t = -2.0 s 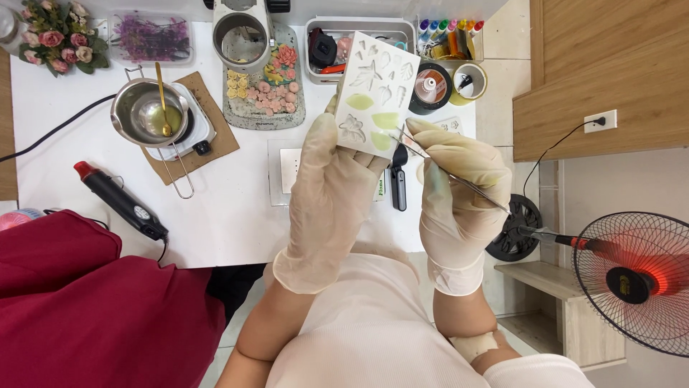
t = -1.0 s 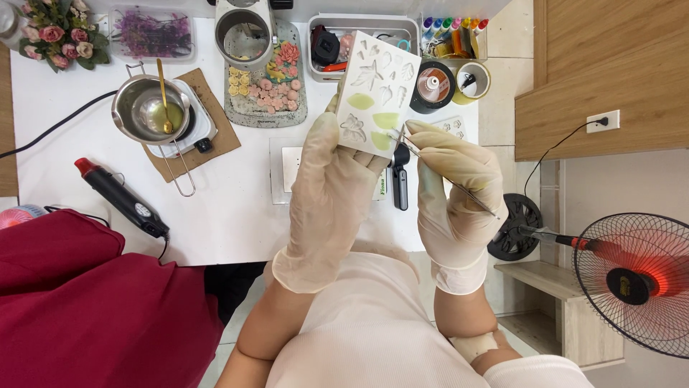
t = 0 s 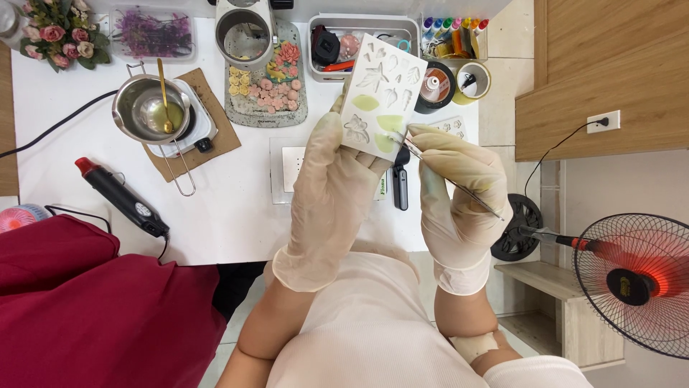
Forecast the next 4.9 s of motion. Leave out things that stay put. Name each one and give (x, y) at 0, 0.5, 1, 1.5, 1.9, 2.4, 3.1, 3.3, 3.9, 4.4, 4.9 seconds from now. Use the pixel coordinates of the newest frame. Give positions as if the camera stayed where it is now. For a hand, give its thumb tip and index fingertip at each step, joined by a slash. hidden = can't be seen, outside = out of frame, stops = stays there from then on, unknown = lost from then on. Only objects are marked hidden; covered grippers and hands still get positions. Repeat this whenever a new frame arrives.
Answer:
white silicone leaf mold: (382, 97) (384, 99) (384, 100) (385, 100) (383, 101) (388, 105) (390, 104) (392, 106) (386, 107) (286, 100) (110, 74)
curved metal tweezers: (449, 178) (447, 180) (460, 181) (451, 179) (460, 180) (450, 184) (445, 182) (442, 182) (457, 180) (377, 148) (170, 60)
pale green wax leaf: (366, 102) (368, 104) (368, 105) (369, 105) (367, 105) (372, 108) (376, 109) (378, 111) (370, 108) (273, 103) hidden
left hand: (327, 126)/(358, 83) (328, 124)/(360, 85) (326, 125)/(359, 83) (327, 126)/(359, 86) (326, 127)/(358, 88) (330, 125)/(368, 88) (333, 127)/(370, 92) (336, 127)/(373, 94) (328, 123)/(369, 90) (245, 117)/(275, 91) (112, 89)/(106, 67)
right hand: (422, 162)/(437, 158) (416, 157)/(433, 156) (430, 160)/(451, 162) (421, 161)/(439, 158) (430, 160)/(450, 163) (420, 162)/(438, 159) (417, 162)/(432, 162) (414, 162)/(425, 164) (428, 161)/(447, 162) (352, 145)/(363, 135) (156, 66)/(158, 55)

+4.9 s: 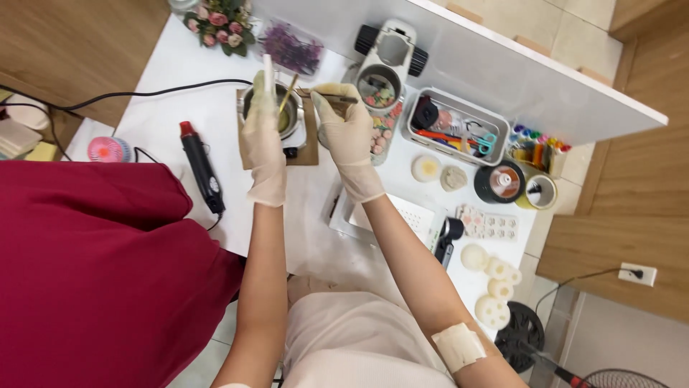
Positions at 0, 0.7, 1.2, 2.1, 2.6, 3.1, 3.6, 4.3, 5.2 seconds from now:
white silicone leaf mold: (268, 84) (263, 88) (264, 90) (258, 87) (249, 75) (356, 69) (431, 184) (426, 217) (418, 205)
curved metal tweezers: (328, 97) (301, 111) (298, 112) (305, 112) (313, 111) (399, 157) (548, 241) (522, 241) (335, 137)
pale green wax leaf: hidden hidden hidden hidden (242, 80) (339, 84) (421, 178) hidden hidden
left hand: (266, 97)/(265, 77) (249, 99)/(257, 90) (252, 101)/(259, 93) (246, 97)/(251, 89) (224, 91)/(237, 79) (304, 94)/(339, 68) (407, 169)/(417, 169) (410, 201)/(404, 193) (277, 146)/(295, 154)
right hand: (316, 97)/(321, 89) (290, 108)/(292, 106) (291, 110)/(294, 106) (293, 108)/(296, 107) (304, 108)/(305, 105) (390, 153)/(393, 147) (542, 234)/(547, 227) (509, 240)/(525, 234) (330, 138)/(330, 134)

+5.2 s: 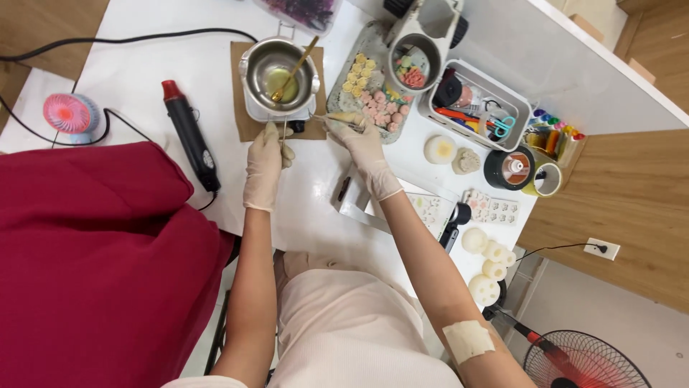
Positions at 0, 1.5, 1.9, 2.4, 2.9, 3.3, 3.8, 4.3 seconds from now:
curved metal tweezers: (338, 121) (328, 118) (329, 119) (331, 118) (334, 122) (334, 121) (317, 120) (321, 121)
right hand: (333, 123)/(332, 117) (322, 119)/(323, 117) (324, 123)/(325, 120) (325, 119)/(325, 116) (330, 120)/(329, 119) (328, 125)/(331, 116) (316, 128)/(311, 120) (322, 132)/(316, 123)

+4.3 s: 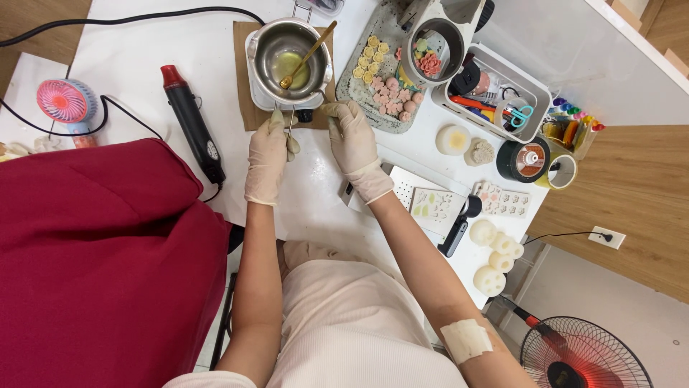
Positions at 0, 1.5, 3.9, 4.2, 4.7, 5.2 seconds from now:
white silicone leaf mold: (433, 205) (433, 205) (433, 205) (433, 205) (424, 208) (467, 218)
curved metal tweezers: (331, 109) (338, 94) hidden hidden hidden hidden
pale green wax leaf: hidden hidden (563, 288) (563, 288) (541, 277) (673, 322)
left hand: (278, 112)/(296, 123) (278, 112)/(300, 124) outside (416, 230)/(394, 202) (403, 226)/(413, 191) (465, 248)/(467, 202)
right hand: (331, 120)/(325, 111) (343, 85)/(336, 89) (513, 157)/(514, 147) (484, 253)/(481, 243) (457, 206)/(467, 190) (479, 218)/(473, 200)

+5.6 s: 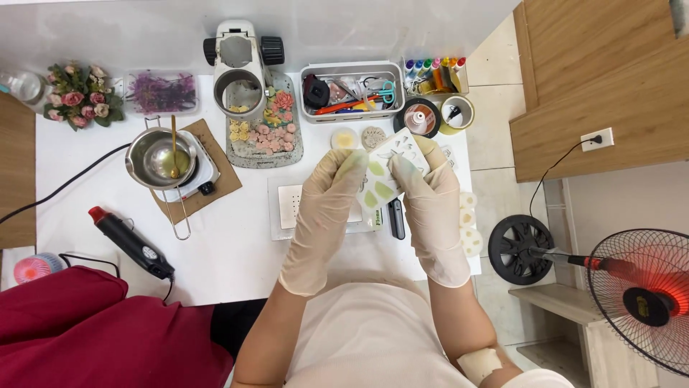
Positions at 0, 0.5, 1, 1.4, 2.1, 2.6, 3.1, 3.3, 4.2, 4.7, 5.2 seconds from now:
white silicone leaf mold: (390, 170) (418, 187) (390, 196) (366, 196) (364, 197) (361, 192) (357, 187) (355, 190) (329, 202) (322, 206) (322, 206)
pale green wax leaf: (376, 168) (447, 200) (408, 213) (372, 217) (356, 198) (362, 182) (361, 168) (368, 166) (320, 199) (220, 158) (173, 135)
left hand: (358, 165)/(365, 156) (368, 167)/(381, 163) (354, 165)/(366, 163) (335, 162)/(350, 165) (351, 168)/(357, 183) (346, 164)/(357, 177) (339, 164)/(347, 176) (335, 171)/(340, 180) (305, 203)/(295, 194) (258, 225)/(256, 221) (235, 217)/(238, 213)
right hand: (398, 161)/(399, 137) (414, 169)/(415, 145) (390, 177)/(412, 152) (373, 188)/(385, 160) (368, 190)/(377, 166) (380, 169)/(377, 155) (373, 176)/(373, 150) (374, 178)/(377, 152) (359, 192)/(354, 173) (274, 153)/(270, 143) (241, 147)/(238, 139)

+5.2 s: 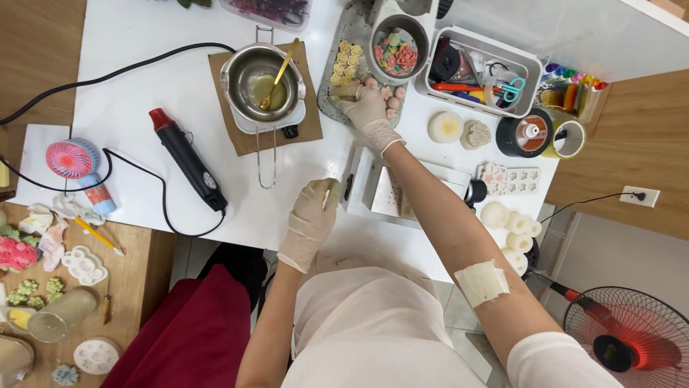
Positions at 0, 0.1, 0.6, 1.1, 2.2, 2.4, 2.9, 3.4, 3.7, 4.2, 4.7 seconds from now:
white silicone leaf mold: (405, 203) (405, 203) (405, 203) (405, 203) (419, 202) (420, 203) (484, 201) (532, 218) (531, 218) (513, 222) (504, 224)
left hand: (333, 191)/(333, 184) (333, 188)/(334, 180) (335, 178)/(336, 172) (333, 177)/(330, 172) (411, 226)/(422, 188) (422, 228)/(422, 195) (468, 211)/(476, 210) (519, 234)/(524, 237) (527, 241)/(531, 242) (510, 247)/(510, 223) (503, 247)/(512, 221)
right hand: (337, 105)/(336, 94) (335, 103)/(334, 93) (341, 93)/(346, 80) (343, 87)/(355, 65) (465, 223)/(471, 211) (447, 220)/(461, 203) (512, 220)/(535, 192) (587, 262)/(648, 275) (571, 281)/(630, 281) (562, 285)/(611, 277) (537, 296)/(581, 279)

